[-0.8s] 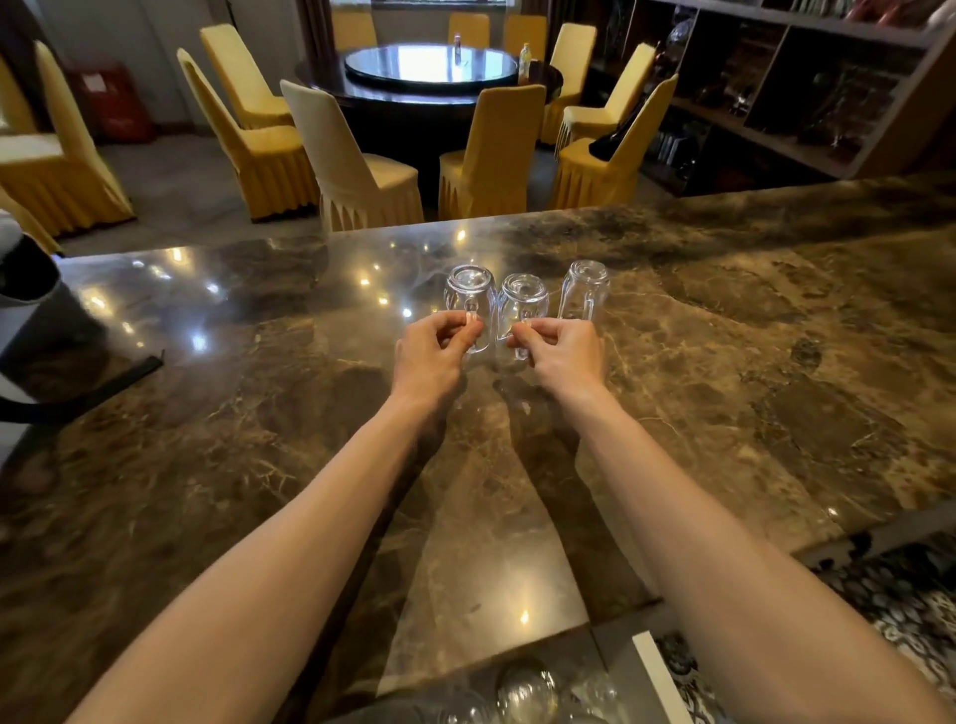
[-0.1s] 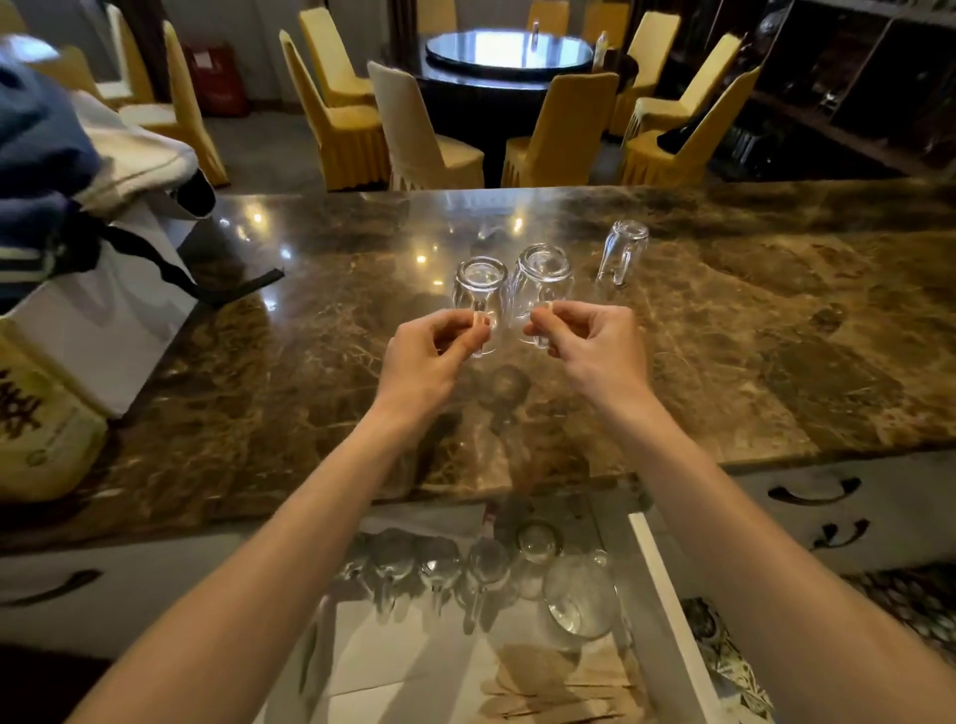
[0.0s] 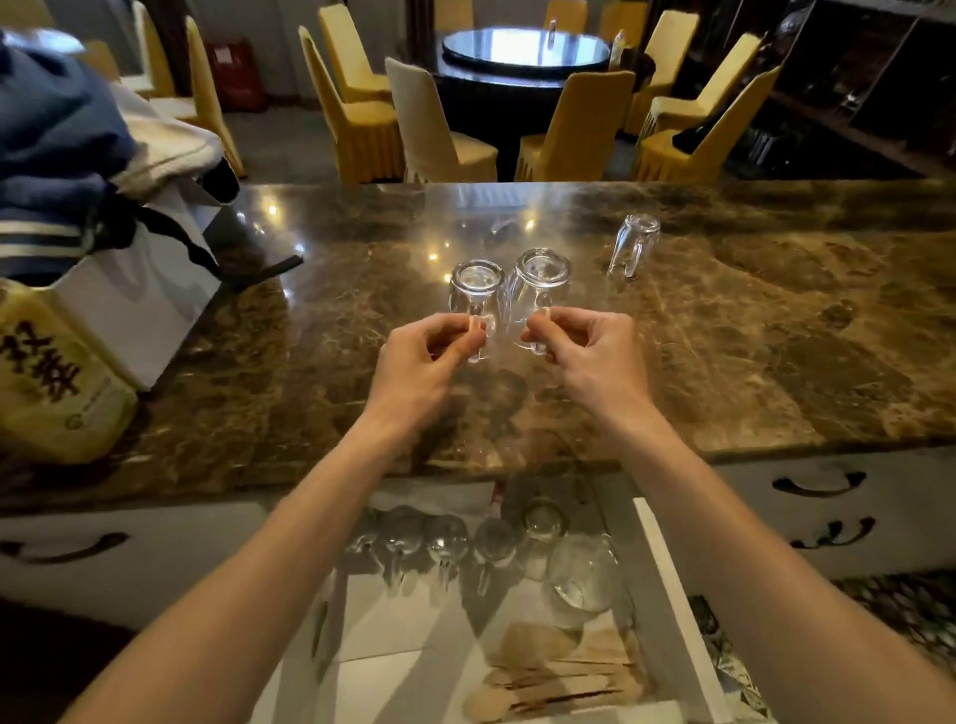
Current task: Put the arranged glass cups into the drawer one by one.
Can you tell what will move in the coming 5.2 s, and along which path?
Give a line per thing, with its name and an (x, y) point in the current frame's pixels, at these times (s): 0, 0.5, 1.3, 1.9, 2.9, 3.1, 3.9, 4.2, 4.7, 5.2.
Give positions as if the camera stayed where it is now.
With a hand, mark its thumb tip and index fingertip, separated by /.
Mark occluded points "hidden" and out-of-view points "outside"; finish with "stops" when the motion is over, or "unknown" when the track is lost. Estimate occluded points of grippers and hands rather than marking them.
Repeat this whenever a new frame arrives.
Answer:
small clear glass cup with handle: (475, 300) (389, 436) (375, 582) (353, 574) (360, 580) stops
small clear glass cup with handle: (538, 291) (460, 428) (448, 580) (412, 593) stops
left hand: (480, 336)/(484, 324) (386, 498)/(392, 476) (380, 633)/(375, 628) (390, 610)/(375, 599) (407, 620)/(404, 620) (428, 551)/(438, 557) (473, 343)/(447, 313) (490, 336)/(464, 305) (493, 332)/(465, 299) (495, 331)/(467, 296)
right hand: (526, 318)/(521, 322) (457, 471)/(452, 467) (463, 634)/(459, 627) (435, 634)/(441, 636) (433, 649)/(440, 614) (455, 629)/(465, 622) (660, 240)/(662, 240) (645, 234)/(656, 239) (626, 245)/(630, 254) (622, 254)/(621, 259)

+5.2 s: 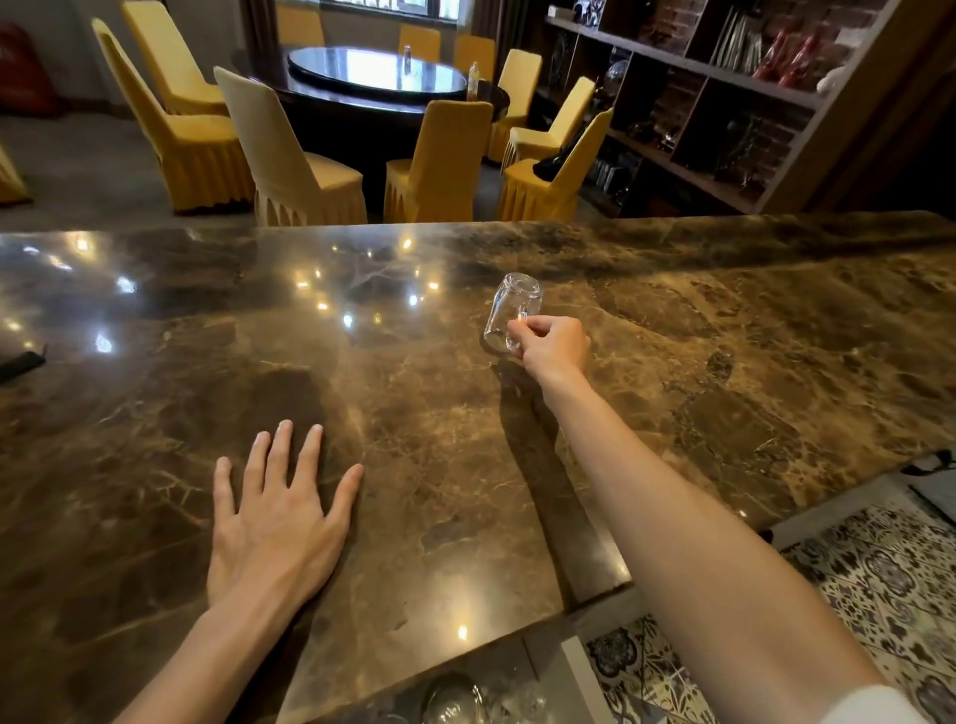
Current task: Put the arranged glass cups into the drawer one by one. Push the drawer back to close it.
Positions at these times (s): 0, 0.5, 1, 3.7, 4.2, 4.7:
clear glass cup with handle and spout: (512, 312) (444, 405) (357, 707) outside stops
white drawer with black handle: (485, 687) (485, 687) (485, 687) (485, 687) outside outside
left hand: (355, 457)/(311, 405) (347, 468)/(311, 422) (339, 498)/(311, 434) unknown
right hand: (510, 323)/(509, 327) (453, 458)/(450, 447) outside unknown

